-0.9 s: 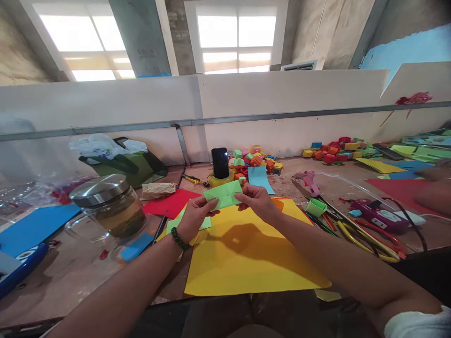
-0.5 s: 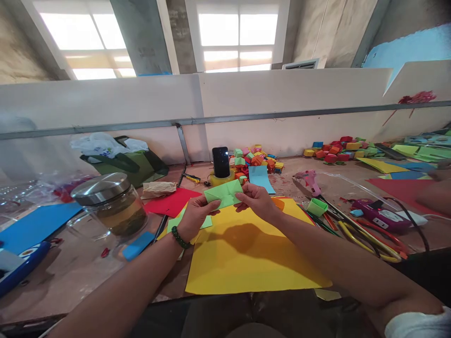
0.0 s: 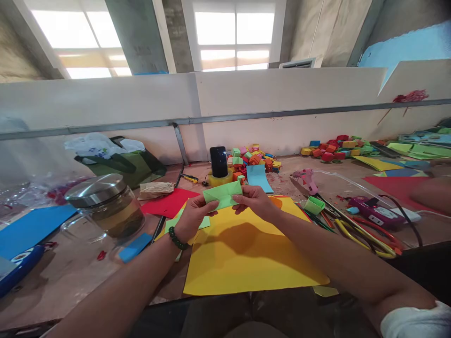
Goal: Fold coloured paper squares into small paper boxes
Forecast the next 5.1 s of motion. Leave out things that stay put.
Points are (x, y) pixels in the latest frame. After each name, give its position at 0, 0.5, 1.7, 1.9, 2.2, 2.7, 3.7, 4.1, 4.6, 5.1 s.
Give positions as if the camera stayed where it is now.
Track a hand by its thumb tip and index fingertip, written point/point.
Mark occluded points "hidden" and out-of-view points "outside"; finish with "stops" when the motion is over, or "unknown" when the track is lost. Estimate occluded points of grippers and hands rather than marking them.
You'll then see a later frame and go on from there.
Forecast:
light green folded paper: (223, 195) (224, 195) (226, 202) (227, 201) (227, 203) (227, 211) (232, 225) stops
left hand: (222, 202)/(221, 199) (219, 202)/(221, 199) (217, 204)/(220, 200) (219, 208)/(224, 198) (214, 206)/(223, 205) (228, 212)/(223, 217) (228, 227)/(231, 226) (228, 230)/(229, 226) (229, 232)/(227, 230) (224, 231)/(223, 233)
right hand: (232, 197)/(232, 199) (234, 196)/(232, 198) (237, 201)/(235, 199) (239, 200)/(238, 199) (244, 203)/(239, 203) (244, 209)/(238, 212) (235, 219)/(239, 222) (239, 222)/(239, 218) (235, 219)/(236, 213) (246, 217)/(240, 212)

